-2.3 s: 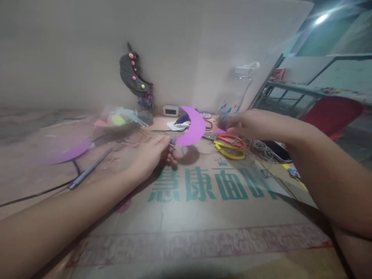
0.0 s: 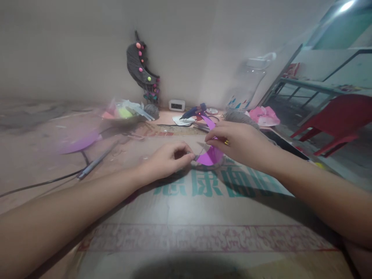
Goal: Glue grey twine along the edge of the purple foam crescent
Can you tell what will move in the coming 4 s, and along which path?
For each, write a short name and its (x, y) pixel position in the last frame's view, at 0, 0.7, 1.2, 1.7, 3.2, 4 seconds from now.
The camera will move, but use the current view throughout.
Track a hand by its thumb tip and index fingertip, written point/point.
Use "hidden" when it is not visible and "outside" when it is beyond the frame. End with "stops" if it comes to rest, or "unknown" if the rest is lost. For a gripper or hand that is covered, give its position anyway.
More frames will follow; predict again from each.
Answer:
purple foam crescent: (214, 152) (219, 159) (234, 163) (229, 140) (204, 120) (199, 121)
piece of grey twine: (198, 157) (200, 160) (204, 167) (199, 162) (190, 141) (189, 145)
left hand: (195, 155)/(191, 164) (196, 161)/(192, 167) (199, 170)/(196, 176) (198, 158)/(195, 165) (189, 141)/(186, 149) (191, 151)/(189, 155)
right hand: (211, 140)/(209, 144) (210, 140)/(208, 143) (222, 123)/(220, 124) unknown

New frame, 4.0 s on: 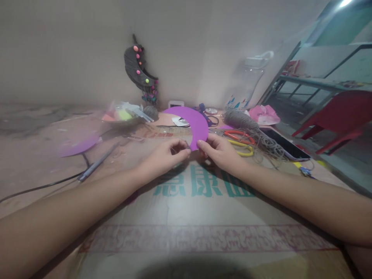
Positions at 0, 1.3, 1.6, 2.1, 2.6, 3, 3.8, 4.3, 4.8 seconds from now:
purple foam crescent: (198, 122) (196, 123) (196, 121) (199, 120) (201, 119) (201, 117) (200, 119) (192, 136) (193, 143)
piece of grey twine: (188, 146) (188, 146) (188, 147) (188, 145) (190, 144) (190, 145) (191, 144) (196, 151) (195, 156)
left hand: (190, 151)/(188, 155) (189, 147)/(186, 156) (187, 142)/(186, 155) (189, 149)/(188, 154) (192, 151)/(191, 155) (190, 152)/(192, 152) (189, 143)/(185, 157) (178, 155)/(177, 161) unknown
right hand: (198, 142)/(200, 150) (197, 144)/(199, 151) (197, 143)/(200, 150) (199, 140)/(202, 148) (199, 139)/(203, 148) (200, 139)/(203, 148) (201, 136)/(205, 147) (201, 139)/(211, 150) (209, 127)/(218, 141)

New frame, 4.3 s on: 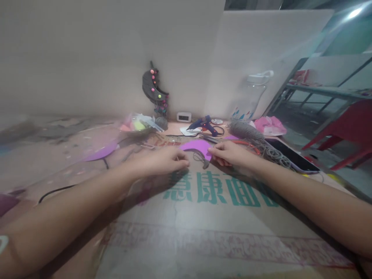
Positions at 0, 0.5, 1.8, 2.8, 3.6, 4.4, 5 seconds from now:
purple foam crescent: (198, 146) (199, 153) (209, 137) (197, 140) stops
small black thread snips: hidden (212, 140) (218, 149) (211, 158) stops
right hand: (207, 149)/(216, 160) (214, 138)/(222, 151) (217, 154)/(215, 153) (214, 165)/(210, 157) stops

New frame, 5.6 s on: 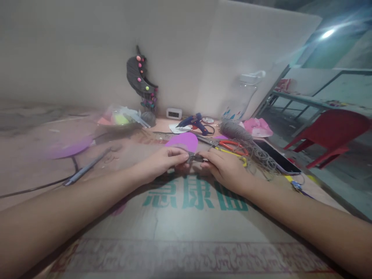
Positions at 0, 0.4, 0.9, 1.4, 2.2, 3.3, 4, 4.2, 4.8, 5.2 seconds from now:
purple foam crescent: (187, 140) (186, 140) (186, 141) (185, 139) (183, 135) stops

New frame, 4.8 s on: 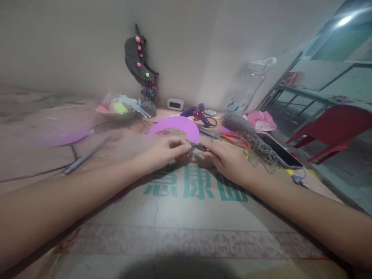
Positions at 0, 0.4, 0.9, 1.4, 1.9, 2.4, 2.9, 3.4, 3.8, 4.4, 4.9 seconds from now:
purple foam crescent: (181, 123) (184, 124) (186, 126) (189, 130) (190, 132) (189, 131) (190, 131) (189, 128) (191, 130) (191, 132) (185, 127)

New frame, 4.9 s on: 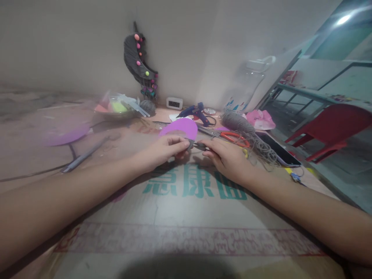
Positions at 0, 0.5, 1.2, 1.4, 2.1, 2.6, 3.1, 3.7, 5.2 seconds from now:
piece of grey twine: (191, 143) (191, 144) (191, 144) (191, 143) (191, 143) (186, 138) (184, 137) (184, 137) (190, 145)
left hand: (192, 144)/(185, 156) (192, 146)/(185, 157) (192, 145)/(185, 156) (192, 144)/(185, 156) (192, 144)/(186, 156) (188, 138)/(186, 148) (187, 136)/(186, 143) (186, 136)/(184, 143) (191, 146)/(187, 156)

